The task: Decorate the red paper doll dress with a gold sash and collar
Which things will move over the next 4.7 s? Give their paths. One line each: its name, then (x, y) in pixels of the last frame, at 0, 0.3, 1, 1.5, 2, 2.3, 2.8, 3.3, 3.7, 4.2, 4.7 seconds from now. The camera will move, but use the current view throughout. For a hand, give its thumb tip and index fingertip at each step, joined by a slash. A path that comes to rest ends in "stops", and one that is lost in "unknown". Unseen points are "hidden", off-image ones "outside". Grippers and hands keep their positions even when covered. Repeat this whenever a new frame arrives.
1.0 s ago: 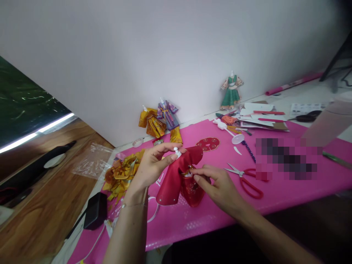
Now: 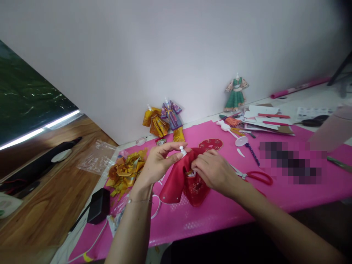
red doll dress on white mannequin: (189, 173) (188, 174) (188, 174) (194, 173) (201, 160) (202, 159) stops
left hand: (185, 155)/(186, 146) (186, 155)/(185, 147) (185, 154)/(184, 147) (187, 153)/(185, 148) (198, 139)/(195, 138) (198, 138)/(194, 136) (173, 160)/(173, 164) (193, 169)/(191, 165) (193, 170)/(192, 167) (190, 171)/(188, 168) (188, 170)/(186, 169)
right hand: (195, 166)/(196, 172) (196, 166)/(194, 170) (198, 191)/(199, 170) (210, 185)/(210, 170) (225, 178)/(224, 170) (225, 177)/(222, 170) (208, 181)/(203, 176) (206, 180)/(202, 176) (216, 165)/(210, 164) (213, 158)/(216, 165) (214, 155)/(215, 162)

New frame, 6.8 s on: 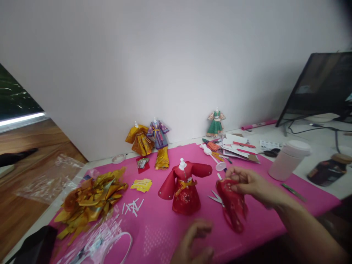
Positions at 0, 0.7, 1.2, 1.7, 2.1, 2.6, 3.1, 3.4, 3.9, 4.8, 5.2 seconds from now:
red collar with gold trim: (232, 194) (213, 216) (182, 157) (183, 157) (184, 163) (182, 169) (183, 168) (180, 168) (182, 168) (184, 171) (183, 172)
left hand: (217, 247)/(214, 220) (200, 215)/(193, 222) (176, 152)/(168, 156) (179, 153)/(172, 156) (180, 162)/(174, 158) (177, 168)/(172, 158) (176, 165)/(171, 155) (177, 165)/(172, 155) (179, 164)/(172, 154) (175, 183)/(179, 174) (170, 183)/(177, 181)
right hand: (228, 189)/(227, 180) (219, 206)/(213, 192) (187, 153)/(185, 144) (188, 153)/(185, 145) (190, 158)/(187, 150) (194, 165)/(191, 148) (201, 163)/(199, 154) (179, 187)/(188, 181) (193, 175)/(187, 173) (195, 178)/(191, 173) (200, 174)/(197, 177)

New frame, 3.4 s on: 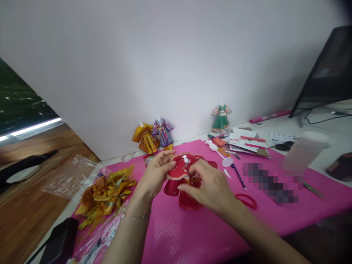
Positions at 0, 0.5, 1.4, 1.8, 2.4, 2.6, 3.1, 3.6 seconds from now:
left hand: (180, 162)/(175, 152) (182, 161)/(175, 151) (178, 180)/(182, 172) (174, 179)/(180, 178) (182, 172)/(182, 163) (185, 170)/(185, 161) stops
right hand: (183, 184)/(191, 178) (196, 172)/(190, 170) (199, 175)/(195, 170) (204, 170)/(201, 174) (211, 171)/(206, 173) (210, 172)/(205, 173) (192, 165)/(188, 159) (193, 163)/(187, 161)

